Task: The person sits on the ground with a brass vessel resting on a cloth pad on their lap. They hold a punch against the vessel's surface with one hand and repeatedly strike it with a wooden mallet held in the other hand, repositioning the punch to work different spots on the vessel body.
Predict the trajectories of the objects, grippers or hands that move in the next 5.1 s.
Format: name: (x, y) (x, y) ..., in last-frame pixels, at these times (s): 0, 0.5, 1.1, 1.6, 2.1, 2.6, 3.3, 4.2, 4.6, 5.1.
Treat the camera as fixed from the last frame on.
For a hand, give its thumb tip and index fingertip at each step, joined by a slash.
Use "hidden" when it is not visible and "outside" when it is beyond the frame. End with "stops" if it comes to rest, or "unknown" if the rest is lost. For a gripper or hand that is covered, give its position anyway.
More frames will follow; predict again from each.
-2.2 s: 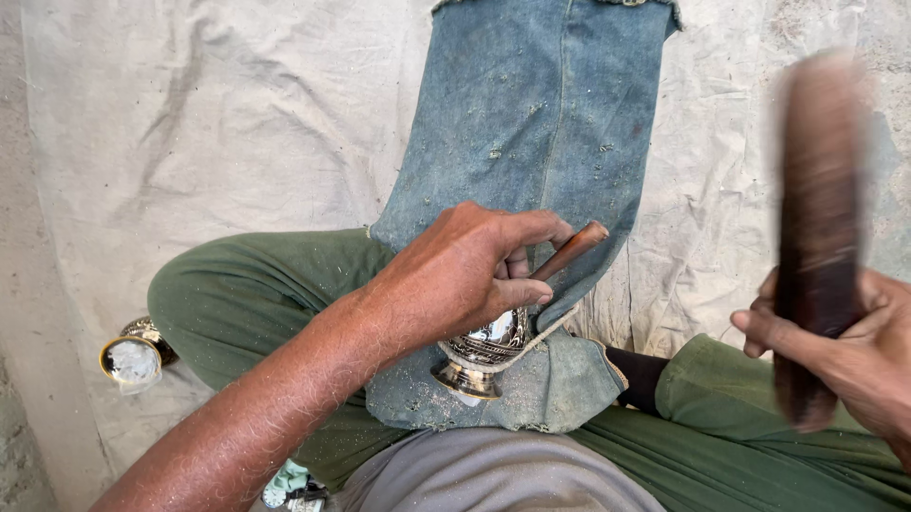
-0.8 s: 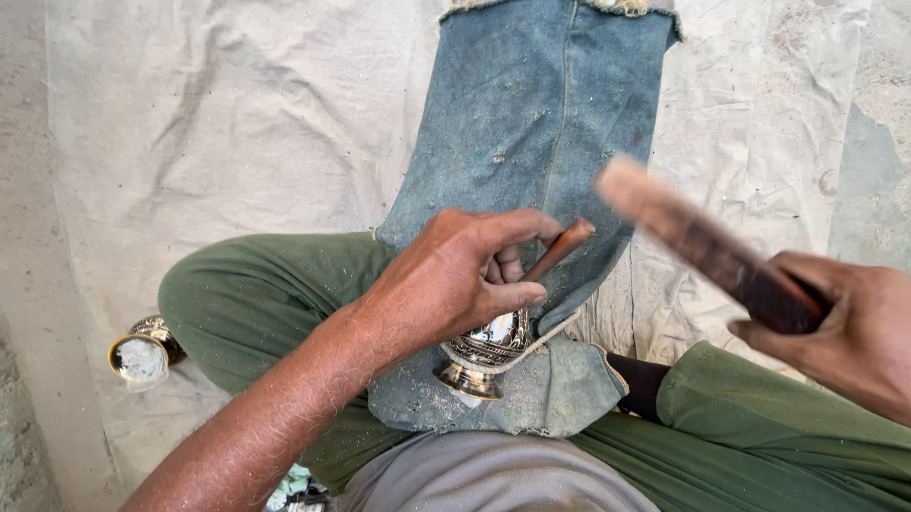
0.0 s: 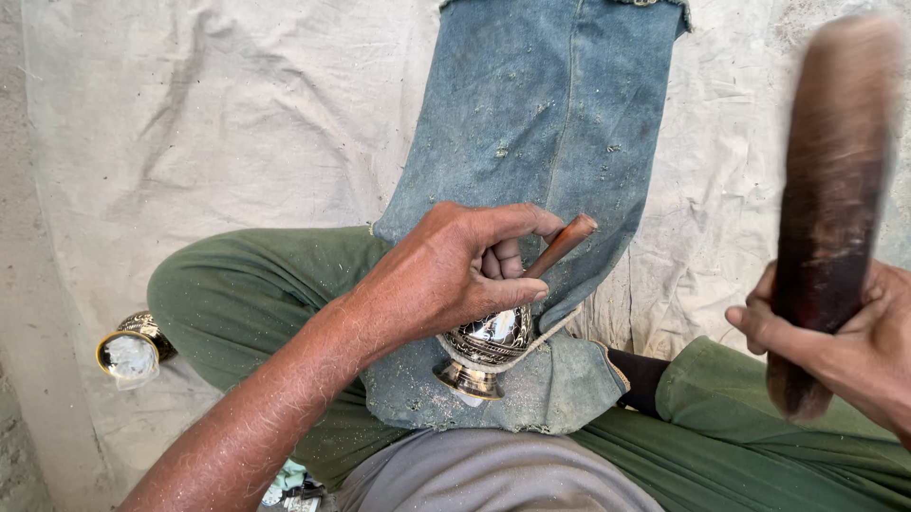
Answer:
wooden-handled punch: (558, 247) (563, 255) (547, 261) (524, 265) (531, 278) (558, 295) (552, 282) (559, 283) (561, 285) (563, 290)
dark wooden mallet: (830, 216) (843, 258) (828, 310) (772, 280) (797, 269) (794, 249) (701, 288) (743, 279) (813, 260) (738, 294)
left hand: (542, 302)/(564, 230) (545, 310)/(578, 240) (543, 313)/(564, 240) (520, 316)/(529, 261) (522, 328)/(533, 276) (535, 339)/(565, 274) (532, 325)/(565, 261) (539, 329)/(574, 258) (537, 328)/(576, 262) (539, 331)/(577, 266)
right hand: (741, 329)/(761, 303) (730, 360)/(755, 324) (726, 352)/(745, 333) (702, 386)/(726, 362) (702, 376)/(724, 358) (763, 353)/(754, 339) (747, 354)/(744, 318) (763, 351)/(765, 320) (748, 349)/(755, 331) (773, 331)/(774, 311)

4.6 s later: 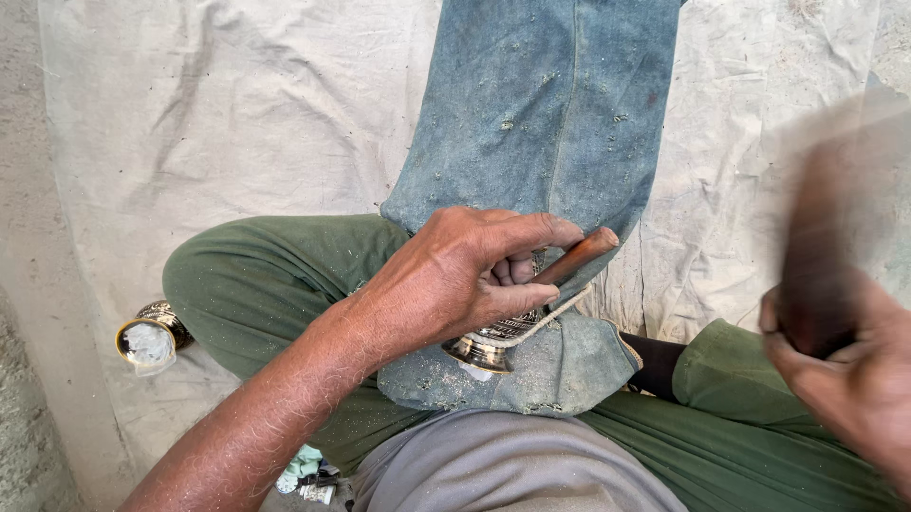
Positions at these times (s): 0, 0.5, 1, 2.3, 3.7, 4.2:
wooden-handled punch: (572, 260) (574, 265) (567, 258) (586, 306) (491, 225) (492, 229)
dark wooden mallet: (833, 235) (754, 272) (869, 299) (800, 399) (672, 180) (640, 201)
left hand: (548, 304)/(587, 236) (551, 308)/(588, 240) (546, 307)/(587, 234) (551, 335)/(611, 290) (508, 265)/(488, 221) (505, 263)/(490, 214)
right hand: (766, 329)/(773, 310) (792, 308)/(793, 288) (773, 332)/(794, 314) (670, 427)/(701, 418) (756, 248)/(743, 192) (740, 241)/(717, 199)

